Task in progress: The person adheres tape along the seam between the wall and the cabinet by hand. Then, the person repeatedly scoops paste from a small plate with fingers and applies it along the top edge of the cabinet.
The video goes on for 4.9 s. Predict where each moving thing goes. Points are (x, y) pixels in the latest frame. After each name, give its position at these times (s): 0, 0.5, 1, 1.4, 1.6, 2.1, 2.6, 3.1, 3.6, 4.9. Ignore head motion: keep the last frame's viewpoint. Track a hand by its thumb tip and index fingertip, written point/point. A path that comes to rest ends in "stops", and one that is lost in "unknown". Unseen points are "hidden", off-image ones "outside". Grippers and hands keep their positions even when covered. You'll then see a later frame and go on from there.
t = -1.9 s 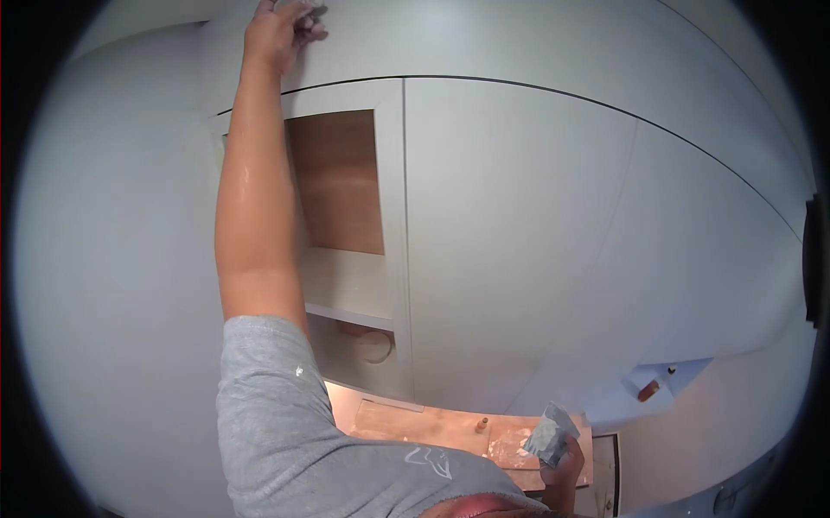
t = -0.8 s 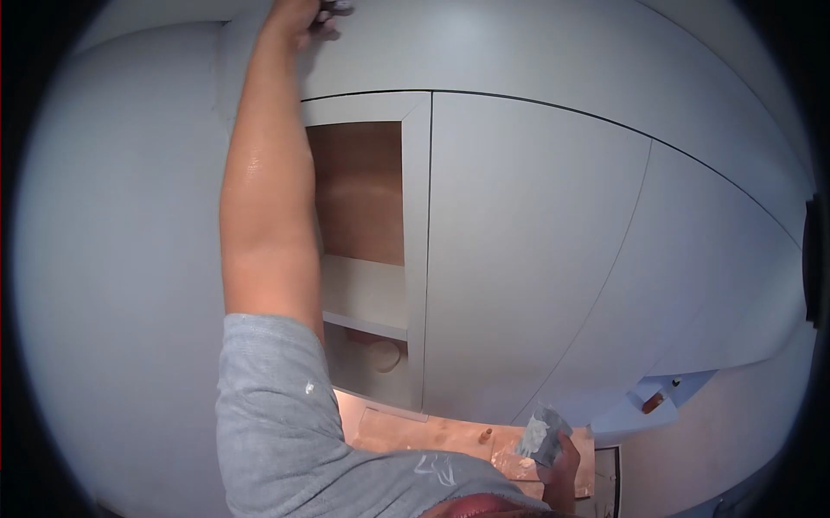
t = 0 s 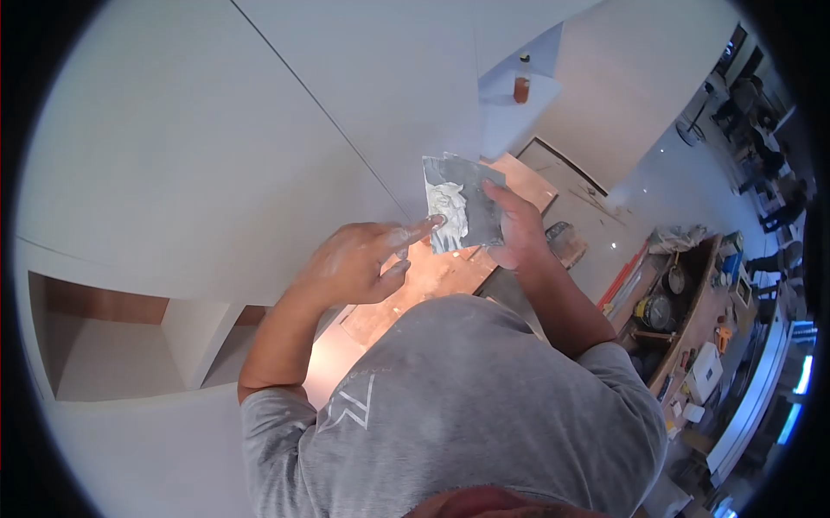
small gray plate with white paste: (463, 202) (452, 201) (455, 210) (440, 219) (444, 214) (443, 217) (437, 219) (468, 199) (482, 207) (529, 202)
left hand: (398, 266)/(435, 220) (379, 282)/(416, 251) unknown
right hand: (491, 181)/(468, 179) (479, 188)/(467, 184) (477, 192)/(456, 189) (458, 199)/(435, 195) (463, 196)/(442, 193) (460, 197)/(442, 193) (458, 200)/(440, 189) (506, 183)/(481, 174) (513, 206)/(501, 197) (557, 205)/(546, 202)

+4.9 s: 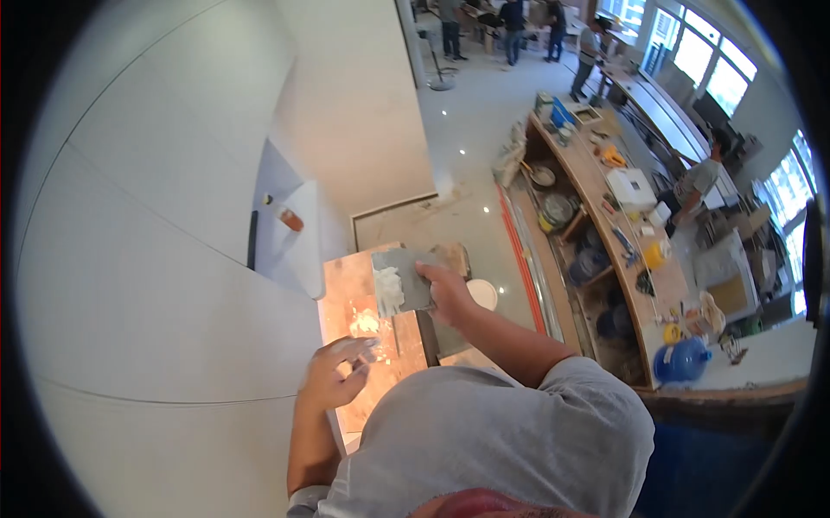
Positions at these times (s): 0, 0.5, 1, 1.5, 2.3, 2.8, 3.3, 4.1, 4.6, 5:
small gray plate with white paste: (403, 281) (339, 325) (316, 342) (318, 345) (321, 341) (333, 334) (325, 340) (328, 341) (330, 338) (329, 332)
right hand: (420, 261)/(412, 268) (343, 300)/(336, 304) (315, 319)/(306, 327) (315, 324)/(306, 331) (322, 320)/(314, 326) (330, 315)/(327, 318) (323, 315)/(316, 323) (328, 308)/(315, 321) (331, 310)/(321, 321) (333, 312)/(323, 319)

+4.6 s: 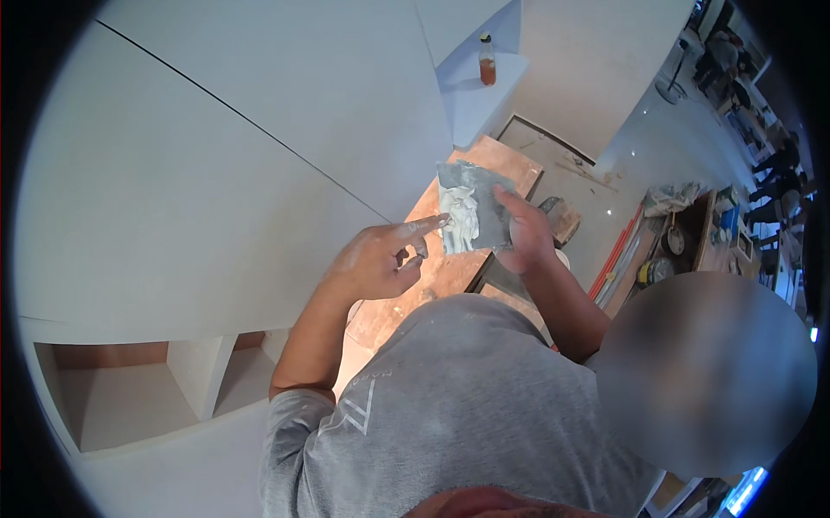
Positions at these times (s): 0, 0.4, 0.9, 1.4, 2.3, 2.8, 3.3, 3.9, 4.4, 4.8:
small gray plate with white paste: (475, 207) (472, 198) (462, 197) (464, 196) (475, 185) (469, 187) (471, 186) (420, 194) (430, 206) (432, 207)
left hand: (411, 262)/(445, 220) (356, 318)/(367, 277) unknown
right hand: (502, 187)/(479, 186) (496, 189)/(477, 182) (487, 179)/(467, 176) (486, 177)/(465, 174) (491, 166)/(469, 161) (494, 166)/(471, 161) (494, 168)/(476, 163) (446, 160)/(416, 162) (453, 174)/(433, 174) (455, 180)/(439, 182)

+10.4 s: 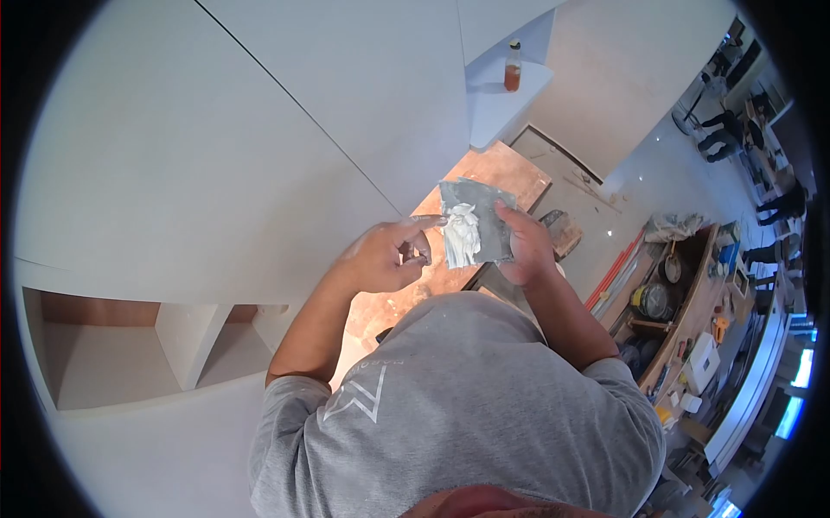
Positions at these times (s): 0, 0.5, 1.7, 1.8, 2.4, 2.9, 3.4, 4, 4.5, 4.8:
small gray plate with white paste: (476, 223) (468, 227) (467, 227) (465, 231) (467, 226) (467, 228) (462, 231) (493, 232) (480, 231) (485, 237)
left hand: (413, 265)/(444, 221) (147, 254)/(98, 187) unknown
right hand: (501, 201)/(482, 198) (493, 212)/(474, 204) (491, 219)/(478, 212) (490, 221)/(477, 213) (490, 218)/(477, 209) (492, 217)/(478, 210) (487, 222)/(472, 212) (519, 228)/(505, 217) (512, 215)/(488, 205) (518, 224)/(495, 216)

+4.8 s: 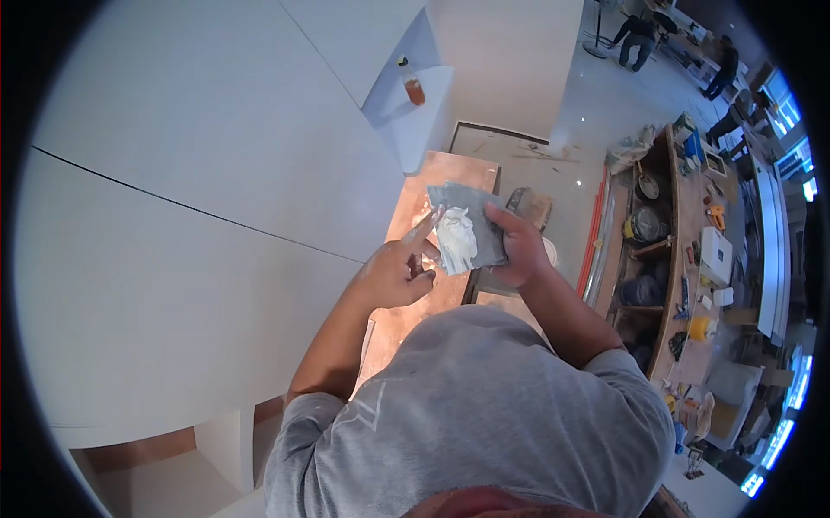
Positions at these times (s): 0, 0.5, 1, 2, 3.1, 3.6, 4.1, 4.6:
small gray plate with white paste: (467, 228) (466, 232) (465, 238) (466, 223) (464, 216) (489, 217) (481, 217) (480, 215)
left hand: (422, 274)/(432, 205) (401, 268)/(418, 215) (408, 282)/(430, 236) (413, 307)/(439, 276) unknown
right hand: (491, 203)/(468, 206) (489, 209)/(470, 211) (486, 217)/(470, 219) (485, 209)/(472, 207) (485, 201)/(470, 199) (512, 204)/(495, 202) (505, 206)/(490, 201) (503, 202)/(485, 201)

